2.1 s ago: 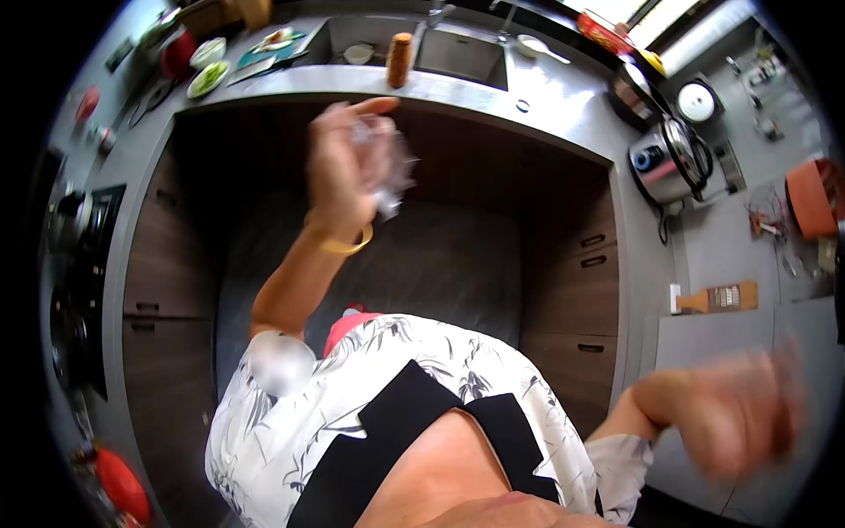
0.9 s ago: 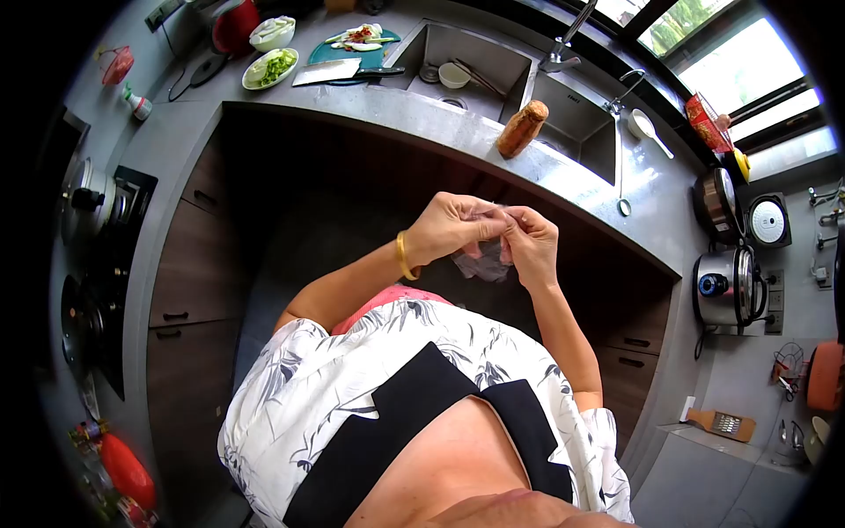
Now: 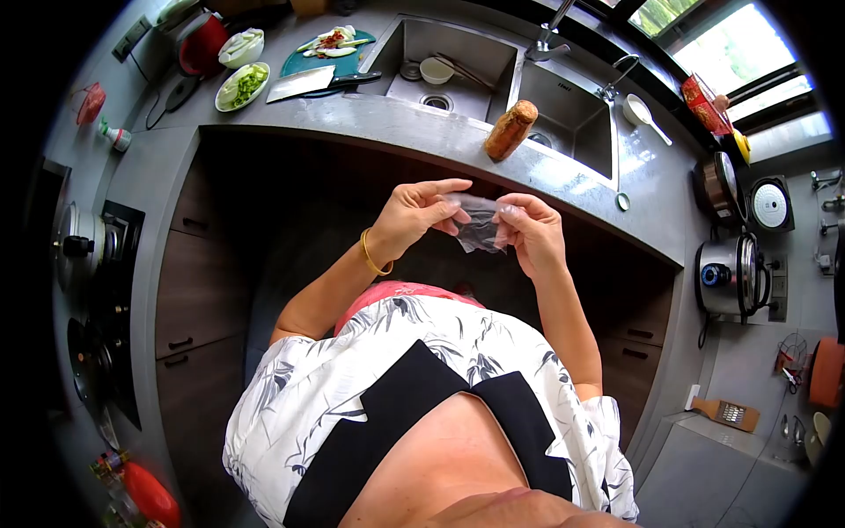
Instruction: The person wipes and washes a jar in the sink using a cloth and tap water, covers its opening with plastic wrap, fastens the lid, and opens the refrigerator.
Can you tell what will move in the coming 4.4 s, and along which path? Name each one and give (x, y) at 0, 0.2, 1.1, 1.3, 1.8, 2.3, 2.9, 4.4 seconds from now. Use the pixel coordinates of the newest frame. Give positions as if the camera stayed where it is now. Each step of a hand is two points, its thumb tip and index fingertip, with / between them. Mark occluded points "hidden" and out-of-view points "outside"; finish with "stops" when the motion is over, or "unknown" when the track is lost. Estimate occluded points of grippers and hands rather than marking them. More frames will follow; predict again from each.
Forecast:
clear plastic wrap: (478, 222) (483, 225) (529, 175) (544, 177) (595, 210) (583, 191) stops
left hand: (457, 207)/(468, 197) (453, 211)/(470, 204) (517, 157)/(516, 142) (525, 158)/(528, 152) (501, 162)/(472, 124) (518, 157)/(485, 111) (498, 157)/(475, 113) (414, 178)/(412, 166)
right hand: (507, 210)/(500, 201) (516, 209)/(506, 202) (554, 167)/(555, 157) (571, 169)/(572, 159) (607, 207)/(605, 205) (596, 198)/(598, 196) (547, 170)/(555, 142) (486, 149)/(502, 124)

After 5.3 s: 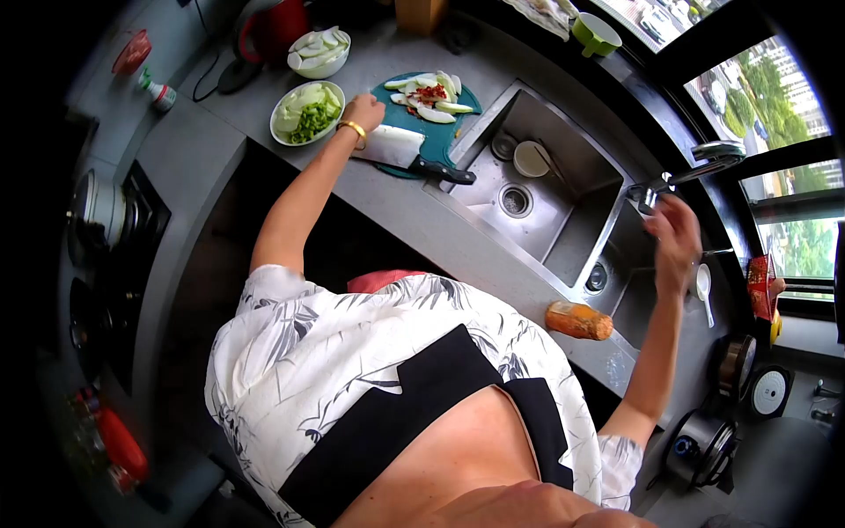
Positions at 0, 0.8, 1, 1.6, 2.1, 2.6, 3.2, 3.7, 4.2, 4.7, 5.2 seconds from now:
teal cutting board with sliced vegetables: (422, 119) (413, 121) (415, 119) (426, 113) (436, 77) (434, 79) stops
cleaver with black handle: (403, 150) (387, 145) (388, 143) (401, 134) (423, 97) (428, 90) stops
orange-yellow cloth: hidden hidden hidden hidden (397, 132) (397, 132) (390, 125) (398, 127) (401, 126) (395, 133) (395, 153)
left hand: (379, 106)/(374, 104) (381, 91)/(369, 90) (379, 89)/(373, 93) (389, 79)/(382, 86) (394, 54)/(393, 61) (403, 39)/(399, 39) (410, 133)/(405, 130) (409, 133)/(404, 134) (408, 140)/(404, 141) (393, 159)/(391, 158) (408, 169)/(405, 130)
right hand: (654, 220)/(661, 204) (434, 176)/(441, 154) (436, 177)/(439, 155) (452, 162)/(450, 148) (473, 120)/(469, 111) (473, 115)/(469, 105) (445, 139)/(440, 119) (441, 137)/(439, 120) (439, 139)/(438, 120) (445, 140)/(438, 120) (454, 163)/(447, 133)

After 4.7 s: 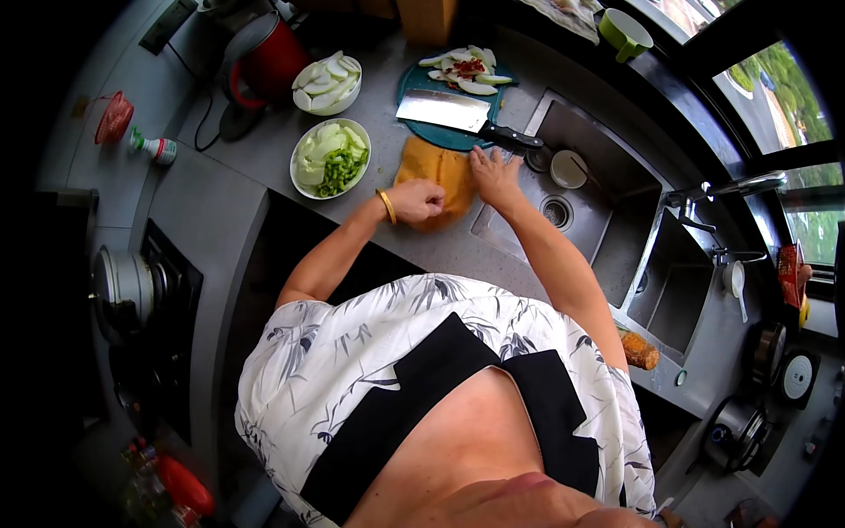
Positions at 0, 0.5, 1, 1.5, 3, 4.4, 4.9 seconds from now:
glass jar of orange chili paste: (638, 348) (638, 348) (638, 348) (638, 348) (667, 235) (691, 259) (685, 262)
orange-yellow cloth: (434, 182) (437, 202) (420, 171) (505, 204) (665, 246) (680, 233) (695, 252)
left hand: (436, 211)/(433, 209) (452, 216)/(444, 175) (409, 177)/(416, 161) (496, 181)/(497, 172) (682, 238)/(667, 193) (679, 217)/(687, 203) (693, 268)/(705, 234)
right hand: (484, 176)/(474, 151) (500, 214)/(490, 181) (567, 345)/(565, 335) (607, 367)/(633, 364) (648, 224)/(652, 216) (659, 270)/(668, 234) (647, 278)/(655, 236)

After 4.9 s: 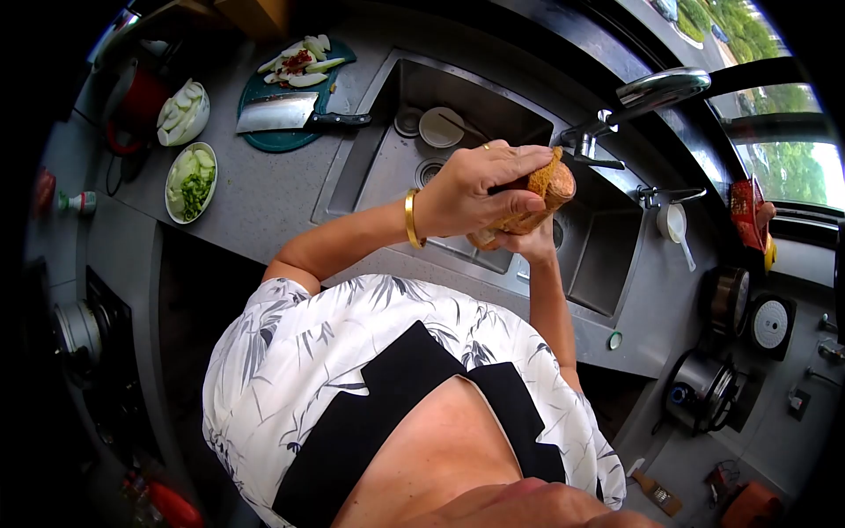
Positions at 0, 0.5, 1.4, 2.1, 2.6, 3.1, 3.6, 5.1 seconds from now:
glass jar of orange chili paste: (531, 202) (528, 200) (548, 239) (527, 155) (497, 152) (493, 165) (495, 194) (567, 219)
orange-yellow cloth: (526, 182) (519, 174) (463, 148) (451, 148) (504, 158) (482, 156) (496, 172) (497, 156)
left hand: (534, 208)/(548, 153) (528, 175)/(543, 159) (504, 126)/(497, 101) (477, 148)/(456, 131) (519, 151)/(476, 128) (509, 145)/(479, 127) (513, 179)/(492, 105) (516, 135)/(514, 97)
right hand: (496, 236)/(506, 180) (484, 245)/(493, 182) (533, 286)/(525, 213) (487, 173)/(529, 157) (480, 165)/(514, 160) (470, 179)/(514, 165) (457, 214)/(499, 168) (539, 249)/(546, 176)

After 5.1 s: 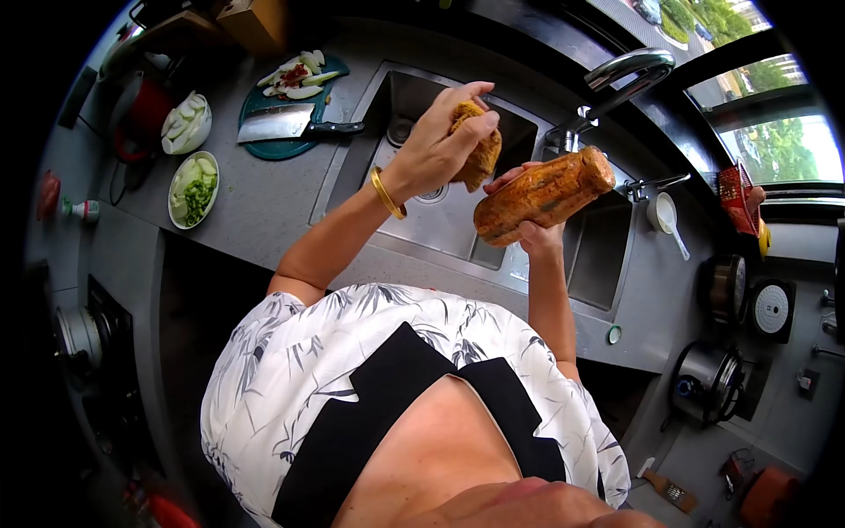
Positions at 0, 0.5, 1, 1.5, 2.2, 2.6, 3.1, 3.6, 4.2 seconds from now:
glass jar of orange chili paste: (544, 195) (538, 195) (525, 190) (523, 183) (499, 194) (500, 186) (514, 169) (516, 162) (531, 167)
orange-yellow cloth: (475, 143) (522, 141) (528, 156) (490, 170) (458, 169) (459, 192) (456, 222) (499, 195) (492, 175)
left hand: (490, 121)/(488, 90) (544, 137)/(545, 112) (516, 154)/(542, 147) (479, 167)/(489, 148) (519, 158)/(519, 152) (496, 166)/(497, 151) (481, 202)/(468, 186) (515, 160)/(505, 151) (540, 169)/(529, 133)
right hand: (521, 227)/(524, 161) (503, 233)/(513, 165) (485, 231)/(498, 172) (488, 212)/(513, 166) (477, 222)/(498, 173) (475, 210)/(502, 168) (489, 188)/(525, 162) (486, 182)/(524, 163) (502, 184)/(527, 160)

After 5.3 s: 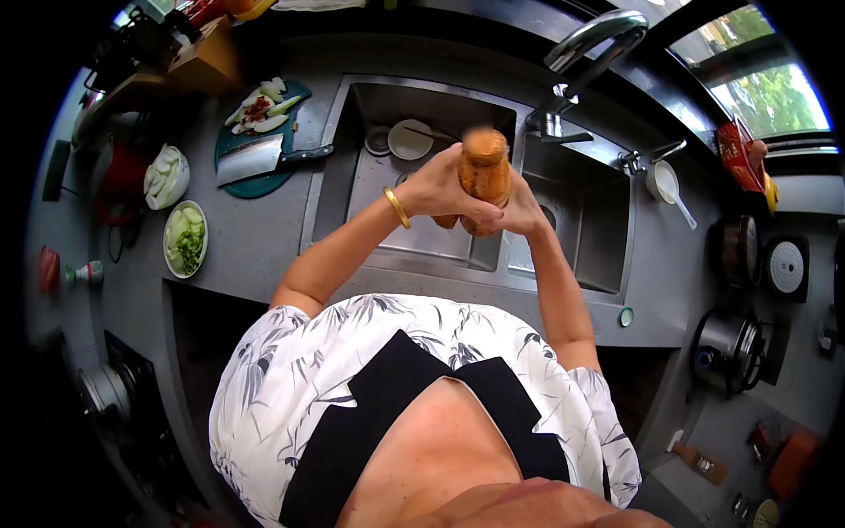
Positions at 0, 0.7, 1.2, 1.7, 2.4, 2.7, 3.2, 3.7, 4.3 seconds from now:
glass jar of orange chili paste: (485, 178) (463, 124) (492, 121) (492, 120) (496, 117) (497, 116) (500, 116) (503, 118) (517, 110)
orange-yellow cloth: (449, 218) (448, 177) (480, 173) (483, 171) (486, 168) (487, 167) (489, 168) (494, 169) (513, 156)
left hand: (492, 213)/(502, 152) (486, 123)/(466, 109) (517, 121)/(497, 105) (518, 118)/(496, 103) unknown
right hand: (476, 219)/(475, 158) (582, 130)/(587, 128) (582, 133)/(584, 135) (583, 134)/(583, 136) (582, 135)/(583, 137) (582, 134)/(584, 138) (582, 135)/(583, 137) (581, 135)/(583, 138) (498, 169)/(514, 142)

